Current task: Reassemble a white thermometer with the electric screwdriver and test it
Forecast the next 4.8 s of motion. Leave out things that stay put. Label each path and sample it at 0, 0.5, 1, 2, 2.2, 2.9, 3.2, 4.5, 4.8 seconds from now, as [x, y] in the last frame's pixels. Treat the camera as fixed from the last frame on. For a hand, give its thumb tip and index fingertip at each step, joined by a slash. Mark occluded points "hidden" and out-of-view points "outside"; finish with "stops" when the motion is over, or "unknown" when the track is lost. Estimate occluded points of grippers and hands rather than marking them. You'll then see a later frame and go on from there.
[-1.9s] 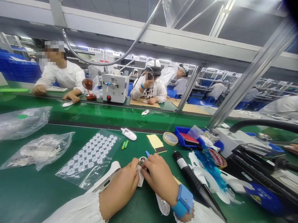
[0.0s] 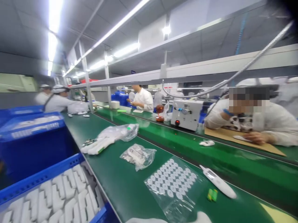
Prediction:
long white thermometer shell: [198, 219] [198, 219] [198, 219] [198, 219] [198, 219] outside outside outside outside

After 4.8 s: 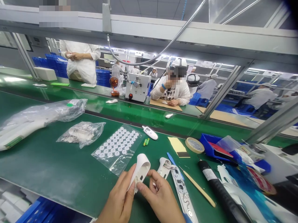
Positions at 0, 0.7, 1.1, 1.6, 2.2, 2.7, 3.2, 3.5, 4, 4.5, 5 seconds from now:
long white thermometer shell: [137, 175] [132, 174] [134, 174] [135, 173] [136, 171] [129, 174] [133, 174] [138, 172] [139, 172] [139, 173] [134, 172]
small white plastic button: hidden hidden [146, 195] [143, 195] [144, 192] [142, 184] [149, 181] [143, 176] [143, 175] [141, 175] [145, 175]
right hand: [139, 181]/[141, 179] [139, 175]/[136, 175] [154, 170]/[138, 166] [152, 170]/[137, 168] [148, 174]/[138, 170] [143, 187]/[141, 183] [150, 186]/[150, 181] [147, 181]/[143, 176] [147, 178]/[143, 175] [147, 177]/[142, 175] [151, 175]/[149, 180]

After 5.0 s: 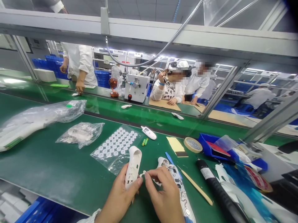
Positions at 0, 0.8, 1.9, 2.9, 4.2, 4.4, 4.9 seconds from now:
long white thermometer shell: [132, 172] [130, 180] [137, 182] stops
small white plastic button: [143, 173] [142, 186] [142, 174] [143, 174] stops
left hand: [143, 176]/[139, 167] [142, 180]/[139, 172] [146, 189]/[146, 176] [148, 185]/[147, 176] [150, 189]/[147, 177] [149, 189]/[146, 176] [150, 191]/[146, 177]
right hand: [149, 174]/[147, 179] [144, 189]/[139, 185] [146, 177]/[144, 174] [146, 176]/[145, 174] [145, 178]/[143, 176] [145, 177]/[143, 176] [146, 179]/[144, 177]

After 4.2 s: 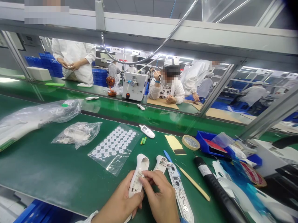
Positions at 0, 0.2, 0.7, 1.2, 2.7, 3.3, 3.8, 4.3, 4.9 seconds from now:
long white thermometer shell: [136, 182] [136, 182] [137, 183] [137, 183] [142, 176] [135, 170] [134, 165] stops
short white thermometer shell: [160, 164] [160, 164] [160, 164] [160, 164] [160, 164] [160, 164] [163, 167] [163, 181] [159, 178]
thermometer half with circuit board: [179, 191] [179, 191] [179, 191] [179, 191] [179, 191] [179, 189] [175, 193] [176, 201] [176, 201]
black electric screwdriver: [214, 188] [214, 188] [214, 188] [214, 188] [214, 188] [214, 188] [214, 188] [216, 185] [219, 196]
left hand: [148, 188]/[146, 176] [147, 188]/[145, 175] [148, 190]/[145, 176] [145, 193]/[145, 174] [146, 183]/[143, 169] [139, 170]/[138, 164] [159, 171]/[160, 157] [161, 174]/[164, 170] [155, 173]/[158, 169]
right hand: [144, 177]/[142, 175] [143, 176]/[141, 175] [145, 179]/[142, 176] [144, 177]/[141, 176] [147, 174]/[144, 167] [177, 184]/[180, 170] [174, 194]/[177, 177] [244, 201]/[215, 189] [226, 191]/[209, 189]

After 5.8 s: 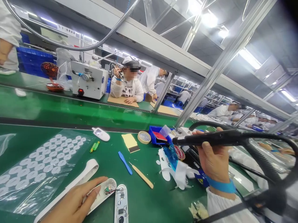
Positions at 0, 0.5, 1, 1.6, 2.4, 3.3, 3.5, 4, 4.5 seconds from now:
short white thermometer shell: [101, 194] [99, 197] [93, 199] [92, 197] [92, 198] [96, 202] stops
black electric screwdriver: [212, 139] [185, 157] [138, 153] [136, 152] [129, 154] [150, 155] [142, 160] [146, 158] [143, 158]
left hand: [99, 189]/[106, 179] [103, 186]/[110, 181] [103, 187]/[113, 181] [103, 184]/[113, 181] [103, 184]/[108, 195] [105, 192]/[108, 200] [105, 193]/[107, 204] [105, 194]/[105, 205] [106, 192]/[103, 207]
right hand: [204, 142]/[214, 130] [225, 166]/[183, 138] [146, 152]/[130, 138] [141, 151]/[128, 138] [130, 159]/[115, 145] [158, 159]/[131, 142] [145, 171]/[126, 148] [155, 165]/[132, 147] [150, 165]/[131, 147]

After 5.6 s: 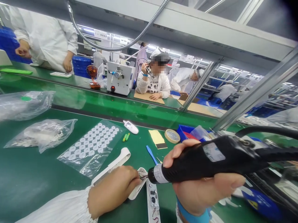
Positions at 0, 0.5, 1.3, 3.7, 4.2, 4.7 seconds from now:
long white thermometer shell: [112, 167] [112, 167] [112, 167] [112, 167] [110, 190] [108, 195]
short white thermometer shell: [138, 185] [141, 188] [160, 199] hidden hidden [127, 187]
black electric screwdriver: [203, 161] [250, 181] outside hidden hidden hidden
left hand: [142, 177]/[139, 187] [134, 190]/[135, 196] [184, 133]/[182, 132] unknown
right hand: [250, 183]/[186, 145] [277, 186]/[245, 160] outside unknown

